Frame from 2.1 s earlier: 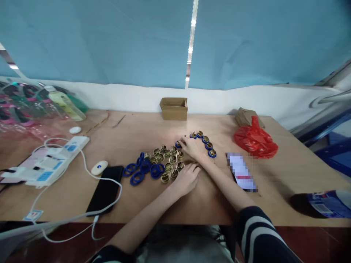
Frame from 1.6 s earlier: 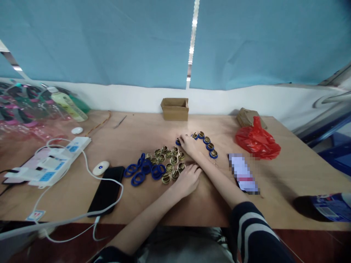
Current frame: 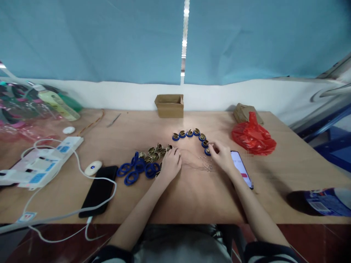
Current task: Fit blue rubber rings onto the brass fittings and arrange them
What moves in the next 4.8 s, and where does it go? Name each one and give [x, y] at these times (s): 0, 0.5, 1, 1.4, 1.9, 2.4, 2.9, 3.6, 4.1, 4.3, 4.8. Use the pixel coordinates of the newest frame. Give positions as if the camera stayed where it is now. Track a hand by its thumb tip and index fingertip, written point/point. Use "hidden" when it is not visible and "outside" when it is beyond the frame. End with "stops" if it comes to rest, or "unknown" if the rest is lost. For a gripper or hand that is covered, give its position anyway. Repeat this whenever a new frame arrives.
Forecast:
brass fitting: hidden hidden hidden [196, 161] [192, 161] [190, 158] [192, 160] stops
left hand: [180, 155]/[183, 151] [181, 155]/[185, 151] [181, 157]/[186, 152] [194, 169]/[200, 166] [192, 163]/[193, 160] [190, 160]/[189, 156] [190, 158]/[192, 156] [190, 157]/[193, 160] stops
right hand: [210, 146]/[207, 146] [202, 159]/[201, 158] [200, 158]/[199, 160] [200, 158]/[200, 159] [199, 160]/[202, 158] [199, 161]/[200, 160] [198, 161]/[203, 164] [196, 156]/[196, 159] [194, 160]/[195, 162] [194, 162]/[196, 164] [193, 164]/[197, 165]

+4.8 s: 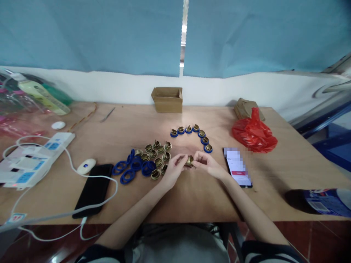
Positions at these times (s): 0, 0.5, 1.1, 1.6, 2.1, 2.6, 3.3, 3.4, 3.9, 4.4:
left hand: [189, 156]/[190, 158] [188, 156]/[187, 159] [187, 157]/[188, 159] [186, 155]/[187, 157] [187, 156]/[187, 157] [190, 159]/[187, 156] [191, 167]/[191, 157] stops
right hand: [192, 163]/[196, 164] [188, 168]/[190, 172] [188, 167]/[188, 170] [189, 165]/[188, 161] [193, 163]/[193, 160] [192, 161]/[194, 158] [192, 162]/[195, 165] [192, 161]/[196, 164] [192, 161]/[196, 165] [204, 154]/[203, 152]

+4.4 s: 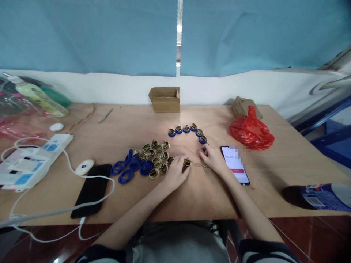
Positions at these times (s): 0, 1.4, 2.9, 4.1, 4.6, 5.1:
left hand: [188, 166]/[189, 159] [189, 167]/[191, 161] [189, 163]/[191, 154] [189, 162]/[190, 157] [187, 158]/[189, 153] [187, 159]/[189, 154]
right hand: [201, 152]/[200, 150] [193, 158]/[196, 157] [193, 155]/[194, 151] [195, 150]/[199, 156] [192, 154]/[192, 158] [193, 154]/[194, 156]

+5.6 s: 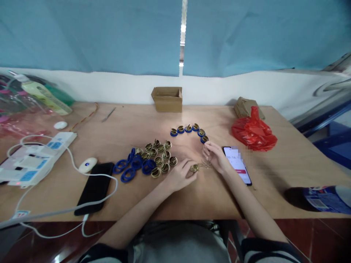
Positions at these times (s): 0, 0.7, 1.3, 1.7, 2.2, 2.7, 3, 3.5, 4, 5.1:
brass fitting: [194, 169] [191, 165] [186, 157] [187, 159] [190, 156] [188, 157] [186, 158] [192, 155] [193, 156] [190, 153]
blue rubber ring: [149, 166] [149, 166] [149, 166] [149, 166] [149, 166] [147, 164] [169, 156] [192, 156] [193, 156] [190, 154]
left hand: [195, 171]/[199, 164] [194, 167]/[196, 162] [188, 162]/[186, 154] [188, 162]/[190, 156] [150, 162]/[147, 160] [143, 160]/[142, 161] [163, 154]/[163, 155] [187, 154]/[189, 155] [187, 153]/[189, 151] [191, 158]/[191, 148]
right hand: [205, 145]/[207, 148] [201, 147]/[205, 153] [191, 154]/[193, 155] [191, 156]/[191, 153] [195, 153]/[194, 152] [194, 154]/[193, 152] [191, 156]/[190, 154] [196, 150]/[192, 151] [196, 149]/[192, 152] [194, 151]/[192, 154]

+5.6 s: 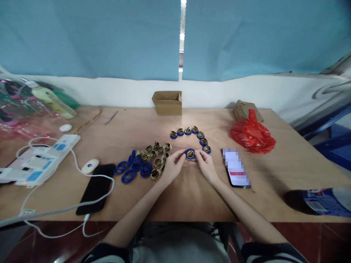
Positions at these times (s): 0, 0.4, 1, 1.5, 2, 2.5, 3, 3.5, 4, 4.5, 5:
brass fitting: [190, 153] [188, 153] [189, 157] [187, 159] [190, 156] [189, 155] [185, 158] [187, 158] [187, 161] [192, 138] [192, 138]
blue rubber ring: [190, 154] [188, 153] [189, 158] [187, 159] [190, 156] [189, 154] [187, 157] [187, 158] [189, 160] [192, 140] [192, 140]
left hand: [185, 155]/[188, 150] [183, 153]/[186, 149] [185, 155]/[188, 152] [182, 156]/[187, 153] [188, 158]/[189, 152] [187, 159]/[187, 149] [193, 163]/[189, 154] [193, 165]/[189, 153] [190, 165]/[191, 156] [188, 149]/[188, 138] [172, 179]/[175, 172]
right hand: [193, 151]/[192, 155] [192, 153]/[191, 155] [192, 155]/[192, 157] [191, 156]/[191, 158] [193, 153]/[193, 156] [192, 155]/[193, 159] [193, 155]/[192, 155] [198, 151]/[197, 150] [200, 147]/[202, 148] [203, 147]/[203, 148] [197, 150]/[198, 151]

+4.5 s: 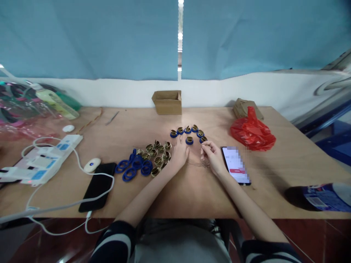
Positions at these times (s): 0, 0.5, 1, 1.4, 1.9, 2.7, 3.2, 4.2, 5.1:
brass fitting: [156, 171] [156, 171] [156, 171] [154, 172] [160, 180] [191, 153] [187, 156] [185, 157] [185, 159]
left hand: [188, 147]/[188, 136] [172, 177]/[175, 170] [160, 180]/[158, 172] [156, 175]/[152, 167] [163, 180]/[159, 177] [189, 154]/[190, 147] [186, 153]/[188, 151] [186, 154]/[187, 154] [185, 156]/[187, 158]
right hand: [201, 145]/[203, 146] [196, 148]/[197, 149] [186, 159]/[189, 161] [183, 163]/[188, 165] [183, 165]/[188, 166] [200, 150]/[201, 155] [193, 154]/[196, 158] [186, 160]/[192, 161] [186, 166]/[186, 169]

